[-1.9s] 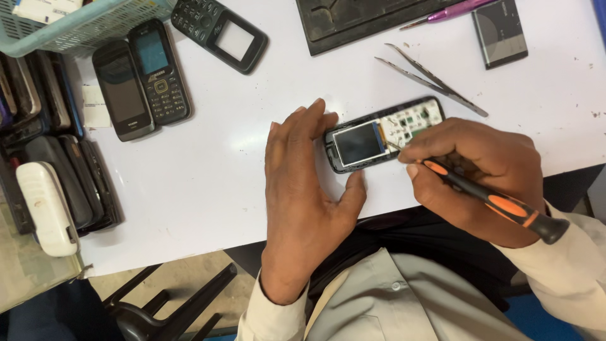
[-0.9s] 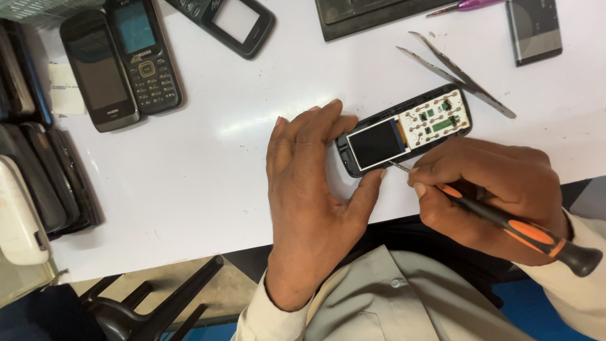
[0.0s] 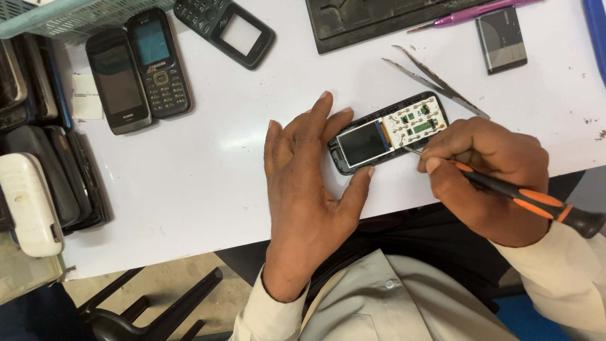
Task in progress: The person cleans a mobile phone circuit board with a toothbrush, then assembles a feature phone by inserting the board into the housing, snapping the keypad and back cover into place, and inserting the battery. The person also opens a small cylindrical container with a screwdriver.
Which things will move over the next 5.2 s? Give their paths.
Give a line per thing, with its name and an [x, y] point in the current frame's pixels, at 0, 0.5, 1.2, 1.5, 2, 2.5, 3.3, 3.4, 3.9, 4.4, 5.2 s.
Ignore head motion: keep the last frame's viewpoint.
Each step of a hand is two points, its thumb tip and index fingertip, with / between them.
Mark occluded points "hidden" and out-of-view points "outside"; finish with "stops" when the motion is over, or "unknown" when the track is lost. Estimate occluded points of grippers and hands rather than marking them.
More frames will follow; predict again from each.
black feature phone body with circuit board: [387, 133] [384, 130] [372, 135] [373, 137] [371, 143] [370, 153] [349, 163] [348, 168] [347, 182] [350, 184] [358, 178]
orange and black screwdriver: [507, 190] [523, 170] [520, 48] [457, 54] [436, 59] stops
left hand: [368, 171]/[325, 94] [366, 171]/[324, 93] [339, 177]/[303, 99] [354, 180]/[313, 105] [355, 178]/[312, 105] [347, 188]/[296, 115] [340, 171]/[299, 107] [340, 164]/[300, 107] [329, 156]/[304, 124] [328, 153]/[308, 131] [296, 141]/[311, 125]
right hand: [436, 165]/[435, 165] [457, 135]/[436, 130] [478, 94]/[509, 86] [453, 84]/[497, 71] [422, 161]/[424, 95] [396, 180]/[388, 90] [369, 197]/[372, 124] [364, 203]/[368, 129] [360, 213]/[369, 136] [354, 220]/[365, 144] [353, 216]/[368, 137]

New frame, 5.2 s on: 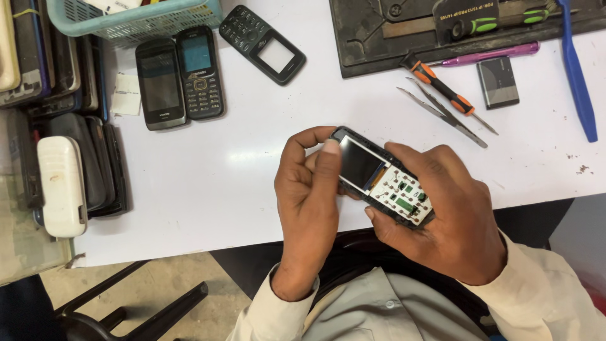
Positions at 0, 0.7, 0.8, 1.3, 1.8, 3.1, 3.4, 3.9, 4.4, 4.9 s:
black feature phone body with circuit board: [382, 177] [358, 156] [337, 153] [303, 149] [304, 148] [286, 161] [295, 155] [289, 160] stops
orange and black screwdriver: [448, 93] [448, 93] [448, 93] [448, 93] [474, 82] stops
black phone front cover with keypad: [262, 45] [262, 45] [262, 45] [262, 45] [262, 45] [259, 47] [393, 45] [417, 118] [402, 129] [409, 140]
curved metal tweezers: [447, 115] [447, 115] [447, 115] [437, 107] [476, 104] [452, 88] stops
left hand: [333, 141]/[342, 131] [344, 172]/[335, 128] [323, 169]/[314, 125] [293, 167]/[284, 124] [299, 178]/[285, 123] [288, 185]/[270, 129] [295, 182]/[276, 126] [289, 187]/[269, 129] [288, 192]/[269, 134] [288, 189]/[270, 129]
right hand: [374, 211]/[394, 143] [422, 168]/[441, 103] [453, 133]/[473, 92] [453, 122]/[463, 111] [477, 118]/[496, 103] [271, 70]/[284, 45] [378, 45]/[394, 33] [402, 132]/[421, 67] [388, 139]/[385, 95] [421, 171]/[423, 102]

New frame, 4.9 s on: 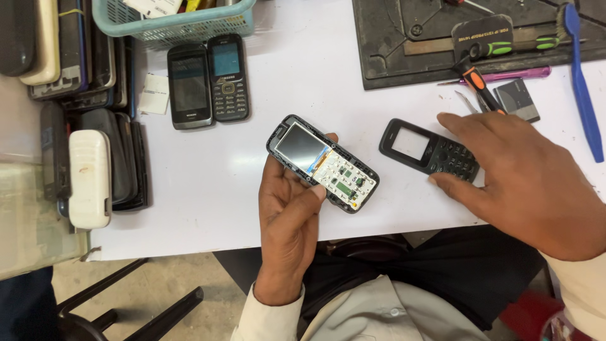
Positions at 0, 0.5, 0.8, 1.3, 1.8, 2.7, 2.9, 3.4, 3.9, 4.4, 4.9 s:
black feature phone body with circuit board: [323, 164] [345, 162] [362, 166] [371, 172] [362, 175] [374, 167] [378, 167] [381, 172] [378, 173] [383, 160] [392, 162]
black phone front cover with keypad: [429, 152] [429, 151] [445, 142] [442, 140] [435, 139] [437, 134] [432, 139] [395, 165] [386, 167] [384, 157] [393, 161]
left hand: [319, 191]/[302, 134] [335, 199]/[324, 132] [342, 185]/[343, 129] [340, 178]/[361, 134] [339, 178]/[356, 128] [365, 185]/[370, 128] [382, 190]/[373, 134] [386, 206]/[374, 147] [386, 207]/[373, 141] [372, 176]/[382, 152] [377, 171]/[388, 145]
right hand: [441, 181]/[447, 117] [437, 185]/[455, 128] [447, 179]/[469, 125] [447, 183]/[459, 135] [444, 183]/[451, 129] [447, 179]/[450, 129] [441, 194]/[448, 130] [411, 213]/[410, 149] [399, 218]/[400, 154] [390, 198]/[407, 142] [417, 186]/[414, 169]

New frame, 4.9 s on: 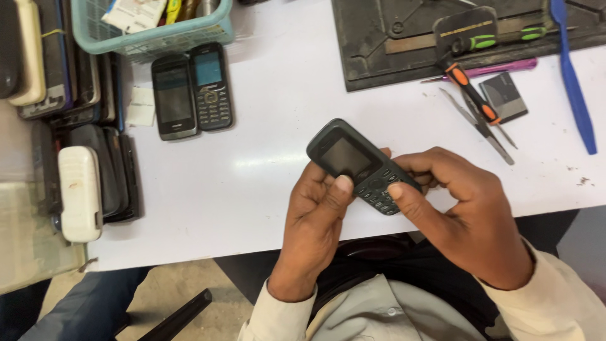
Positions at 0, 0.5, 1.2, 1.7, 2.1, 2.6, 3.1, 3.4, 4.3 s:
black feature phone body with circuit board: [365, 167] [391, 181] [383, 188] [381, 184] [383, 180] [382, 184] [385, 190] [375, 187] [392, 210]
black phone front cover with keypad: [365, 166] [391, 185] [381, 192] [379, 188] [383, 184] [382, 189] [385, 194] [375, 187] [390, 207]
left hand: [348, 177]/[361, 149] [344, 183]/[353, 159] [362, 197]/[369, 181] [357, 188]/[364, 168] [333, 187]/[341, 171] [328, 191]/[336, 176] [326, 184]/[337, 171] [315, 176]/[326, 170] [392, 225]/[391, 197]
right hand: [390, 190]/[389, 172] [414, 197]/[421, 174] [385, 203]/[393, 179] [393, 200]/[396, 174] [414, 193]/[415, 165] [420, 196]/[414, 174] [444, 203]/[431, 181] [458, 194]/[432, 160] [402, 227]/[410, 194]

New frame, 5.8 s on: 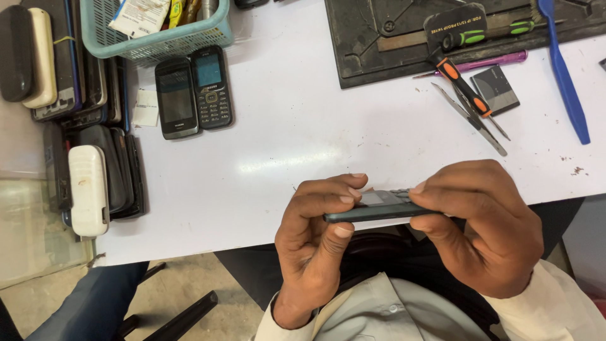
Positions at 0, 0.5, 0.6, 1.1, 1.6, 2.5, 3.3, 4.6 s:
black feature phone body with circuit board: [386, 207] [378, 202] [380, 201] [404, 212] [406, 215] [394, 202] [396, 193] [326, 158]
black phone front cover with keypad: [386, 201] [378, 196] [380, 197] [402, 207] [406, 207] [391, 197] [396, 188] hidden
left hand: [348, 224]/[348, 207] [324, 210]/[327, 194] [326, 204]/[331, 190] [387, 209]/[386, 200] [394, 229]/[392, 210] [373, 218]/[373, 190] [345, 194]/[349, 176] [338, 184]/[333, 142]
right hand: [411, 218]/[421, 197] [418, 213]/[429, 188] [420, 212]/[432, 189] [400, 230]/[420, 199] [403, 231]/[421, 200] [403, 222]/[410, 195] [418, 207]/[429, 175] [526, 76]/[551, 51]

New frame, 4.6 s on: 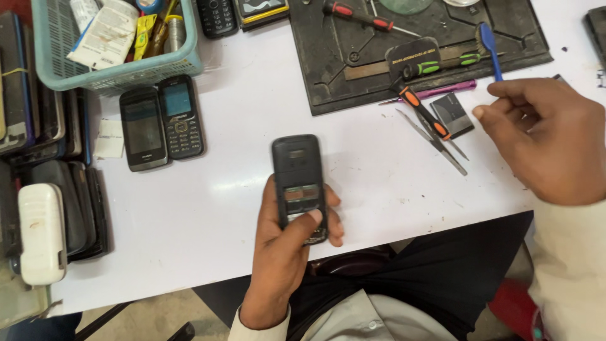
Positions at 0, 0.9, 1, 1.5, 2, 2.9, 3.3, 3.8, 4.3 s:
black feature phone body with circuit board: [300, 189] [293, 188] [295, 187] [305, 193] [310, 198] [313, 193] [312, 194] [308, 182] [307, 175]
grey and black phone battery: [452, 116] [467, 112] [472, 122] [354, 186] [312, 213] [312, 218] [310, 216] [312, 200] [315, 193]
left hand: [313, 215]/[306, 173] [267, 193]/[305, 166] [268, 192]/[307, 166] [272, 191]/[318, 171] [269, 196]/[318, 170] [296, 195]/[319, 174] [311, 195]/[319, 177] [288, 184]/[317, 162] [287, 185]/[314, 160]
right hand: [476, 109]/[494, 86] [485, 101]/[484, 91] [492, 110]/[477, 101] [371, 183]/[389, 166] [326, 215]/[333, 194] [315, 221]/[329, 196] [317, 223]/[337, 192] [415, 178]/[430, 150] [441, 172]/[451, 155]

